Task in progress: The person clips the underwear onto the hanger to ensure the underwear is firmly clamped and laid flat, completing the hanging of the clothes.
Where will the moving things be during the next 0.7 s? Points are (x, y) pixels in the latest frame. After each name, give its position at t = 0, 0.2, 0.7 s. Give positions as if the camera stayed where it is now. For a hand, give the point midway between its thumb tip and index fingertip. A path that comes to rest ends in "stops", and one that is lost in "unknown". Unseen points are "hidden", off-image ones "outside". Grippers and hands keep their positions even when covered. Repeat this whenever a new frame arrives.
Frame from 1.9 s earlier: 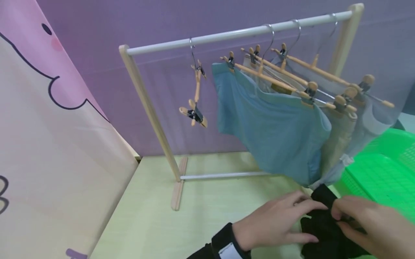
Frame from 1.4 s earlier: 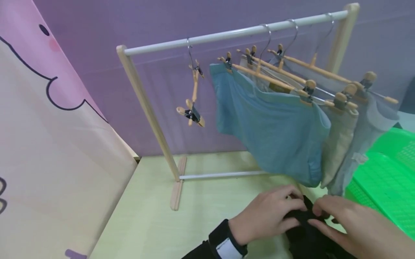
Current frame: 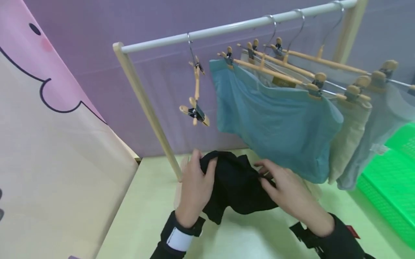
black boxer underwear: (235, 184) (237, 184) (251, 200)
right hand: (256, 172) (269, 169) (275, 165)

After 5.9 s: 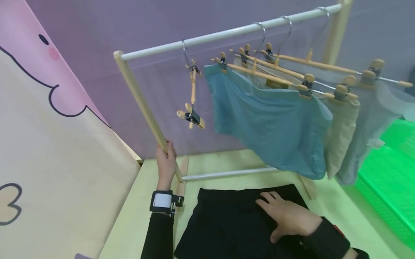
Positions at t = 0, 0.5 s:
right hand: (261, 218) (249, 182)

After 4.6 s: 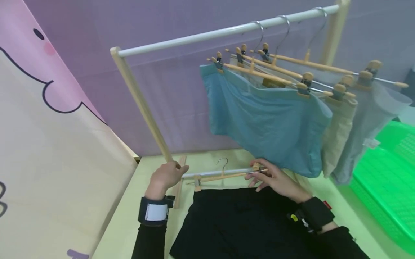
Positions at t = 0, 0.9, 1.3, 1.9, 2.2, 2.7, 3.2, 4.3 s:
black boxer underwear: (239, 224) (239, 224) (239, 224) (239, 224) (239, 224) (271, 223) stops
wooden clip hanger: (224, 176) (229, 179) (231, 181) (228, 181) (229, 181) stops
left hand: (186, 170) (213, 174) (252, 174) (273, 177) (273, 180) (274, 176) (274, 171) (275, 168)
right hand: (252, 170) (261, 182) (262, 184) (264, 181) (267, 177) (280, 177) (278, 184) (282, 166)

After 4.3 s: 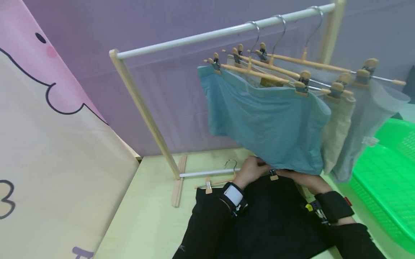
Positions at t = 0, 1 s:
left hand: (274, 166) (214, 174)

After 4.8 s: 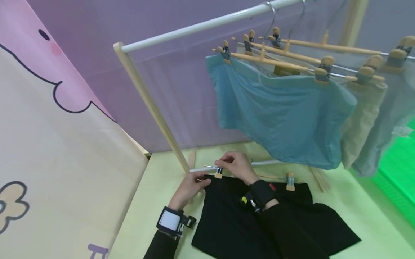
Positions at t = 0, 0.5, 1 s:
wooden clip hanger: hidden (256, 179) (245, 176)

